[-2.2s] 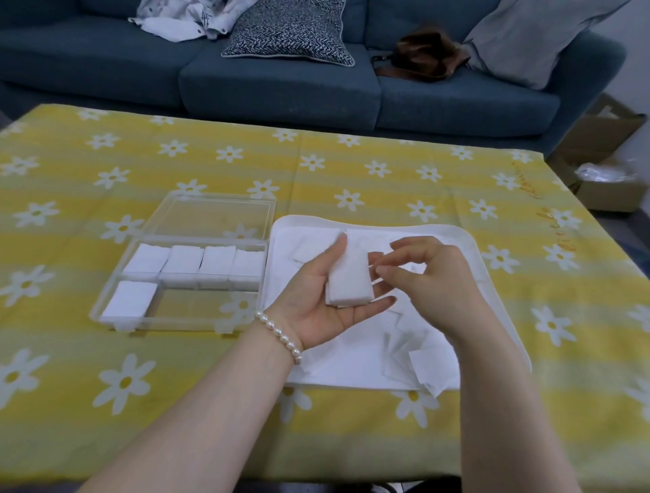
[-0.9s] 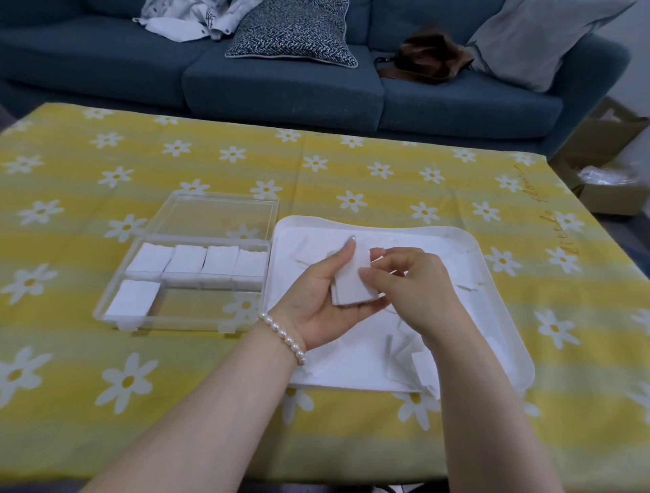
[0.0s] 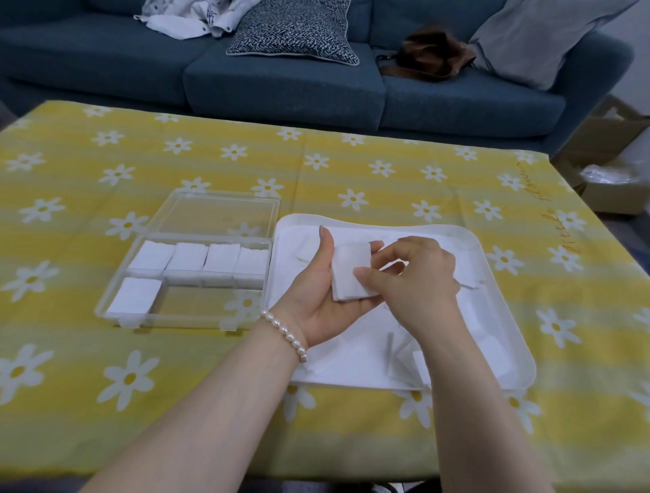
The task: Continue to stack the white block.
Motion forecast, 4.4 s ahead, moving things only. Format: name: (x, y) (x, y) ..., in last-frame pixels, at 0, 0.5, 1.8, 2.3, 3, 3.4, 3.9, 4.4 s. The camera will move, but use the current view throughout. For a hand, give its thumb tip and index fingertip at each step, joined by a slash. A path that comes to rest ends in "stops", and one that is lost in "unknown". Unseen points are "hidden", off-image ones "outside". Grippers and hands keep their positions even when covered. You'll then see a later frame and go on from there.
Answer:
stack of white cotton pads: (352, 270) (351, 274) (358, 299) (355, 301) (357, 295) (355, 289) (360, 295) (360, 278)
white cotton pad: hidden hidden (470, 280) (427, 270) (457, 261) (423, 272) (389, 252) (359, 261)
left hand: (326, 226)/(383, 250) (314, 229)/(392, 256) (370, 301)/(377, 289) (365, 298)/(374, 294) (369, 293)/(374, 288) (366, 289)/(374, 283) (369, 285)/(380, 287) (366, 263)/(393, 260)
right hand: (354, 267)/(370, 268) (356, 260)/(366, 262) (464, 299)/(477, 293) (428, 273)/(437, 276) (479, 255)/(478, 246) (429, 272)/(440, 261) (401, 252)/(408, 247) (366, 291)/(369, 281)

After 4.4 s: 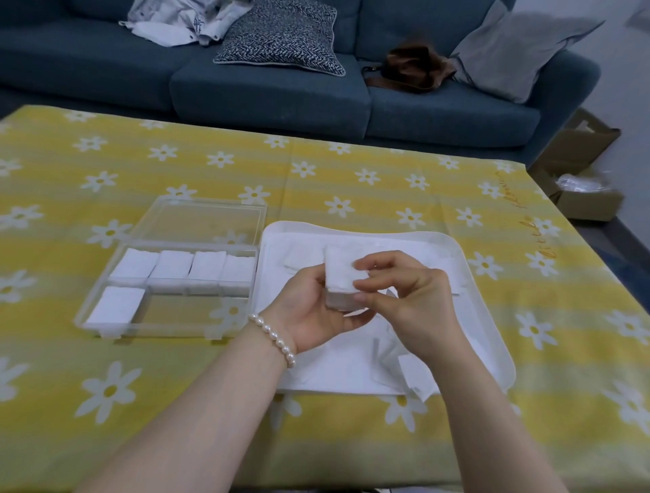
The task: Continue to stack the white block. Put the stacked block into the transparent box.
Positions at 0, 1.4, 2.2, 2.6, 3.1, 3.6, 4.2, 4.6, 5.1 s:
stack of white cotton pads: (344, 285) (191, 265) (149, 306) (169, 312) (155, 307) stops
stack of white cotton pads: hidden hidden (364, 401) (364, 401) (364, 401) (375, 398) (347, 322) (341, 312) (333, 303)
left hand: (351, 270)/(377, 267) (186, 270)/(189, 270) (140, 302)/(126, 305) (162, 299)/(174, 289) (273, 327)/(279, 317) (366, 393)/(384, 376) (355, 306)/(352, 293) (348, 301)/(345, 298) (344, 293)/(339, 287)
right hand: (351, 298)/(353, 288) (201, 260)/(199, 270) (161, 302)/(176, 298) (178, 305)/(172, 309) (337, 336)/(344, 329) (432, 382)/(435, 340) (405, 349)/(411, 327) (404, 319)/(411, 304) (372, 343)/(393, 318)

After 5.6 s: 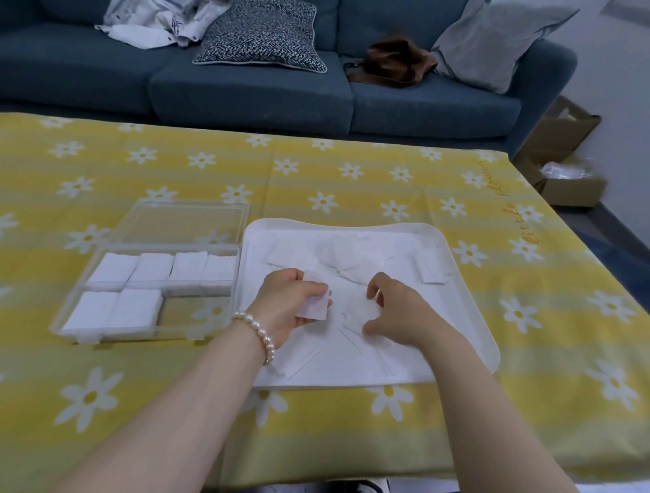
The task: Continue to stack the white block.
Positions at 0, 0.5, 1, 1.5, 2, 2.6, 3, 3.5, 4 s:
stack of white cotton pads: (315, 300) (318, 302) (308, 299) (315, 297) (287, 276) (288, 283) (300, 293) (327, 297) (324, 304)
left hand: (325, 288)/(320, 285) (328, 289)/(323, 285) (317, 288)/(313, 282) (307, 258)/(339, 287) (298, 263)/(308, 251) (275, 232)/(302, 252) (317, 263)/(320, 267) (342, 265)/(348, 255) (342, 281)/(345, 279)
right hand: (367, 327)/(371, 300) (388, 301)/(382, 292) (364, 305)/(358, 286) (349, 275)/(340, 266) (337, 288)/(346, 282) (307, 256)/(321, 272) (294, 275)/(319, 293) (409, 276)/(423, 257) (442, 281)/(436, 261)

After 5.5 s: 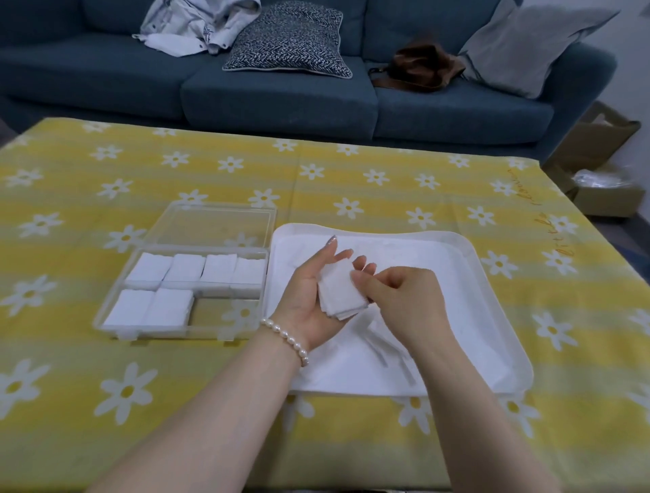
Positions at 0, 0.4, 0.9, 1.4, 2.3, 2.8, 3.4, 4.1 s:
stack of white cotton pads: (341, 290) (350, 304) (356, 299) (351, 304) (381, 292) (388, 284) (371, 284) (369, 288)
left hand: (343, 239)/(357, 254) (341, 232)/(389, 270) (387, 270)/(405, 278) (339, 241)/(395, 285) (393, 293)/(410, 293) (372, 253)/(424, 279) (383, 286)/(407, 284) (379, 288)/(398, 284)
right hand: (356, 272)/(366, 297) (334, 342)/(340, 240) (332, 327)/(339, 267) (329, 345)/(343, 261) (384, 269)/(392, 276) (404, 257)/(358, 242) (384, 256)/(364, 238) (365, 319)/(365, 248)

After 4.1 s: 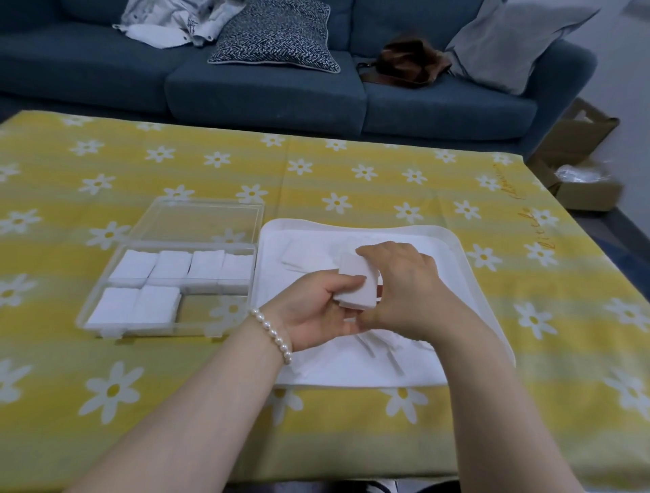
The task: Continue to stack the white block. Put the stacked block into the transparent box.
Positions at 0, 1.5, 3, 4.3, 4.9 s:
stack of white cotton pads: (356, 282) (332, 280) (347, 279) (198, 295) (199, 307)
left hand: (366, 281)/(384, 277) (338, 278)/(353, 275) (345, 277)/(366, 275) (170, 298)/(171, 297) (171, 309)/(184, 308)
right hand: (353, 313)/(352, 242) (406, 317)/(416, 310) (353, 283)/(364, 276) (212, 297)/(217, 298) (225, 303)/(222, 295)

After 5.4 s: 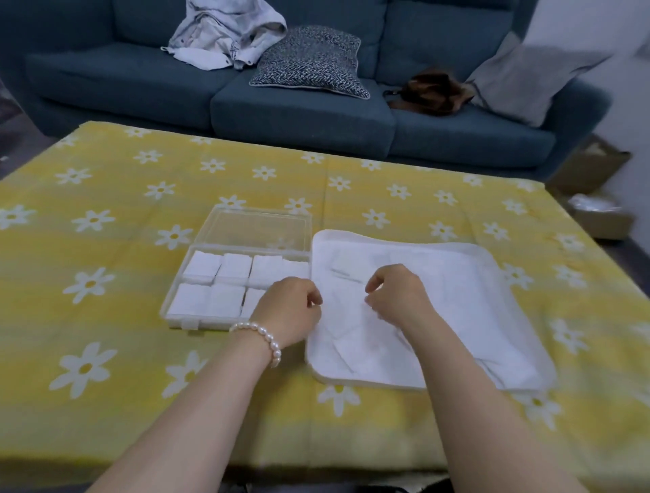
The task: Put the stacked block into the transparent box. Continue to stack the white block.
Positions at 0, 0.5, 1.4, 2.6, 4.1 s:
thin stack of white cotton pads: hidden hidden (404, 302) (397, 304) (349, 261)
left hand: (311, 301)/(321, 298) (388, 307)/(391, 300) (377, 302)/(382, 280) (362, 298)/(389, 301) (349, 251)/(365, 241)
right hand: (375, 294)/(366, 292) (415, 272)/(441, 242) (441, 291)/(435, 272) (403, 299)/(400, 286) (390, 296)/(393, 287)

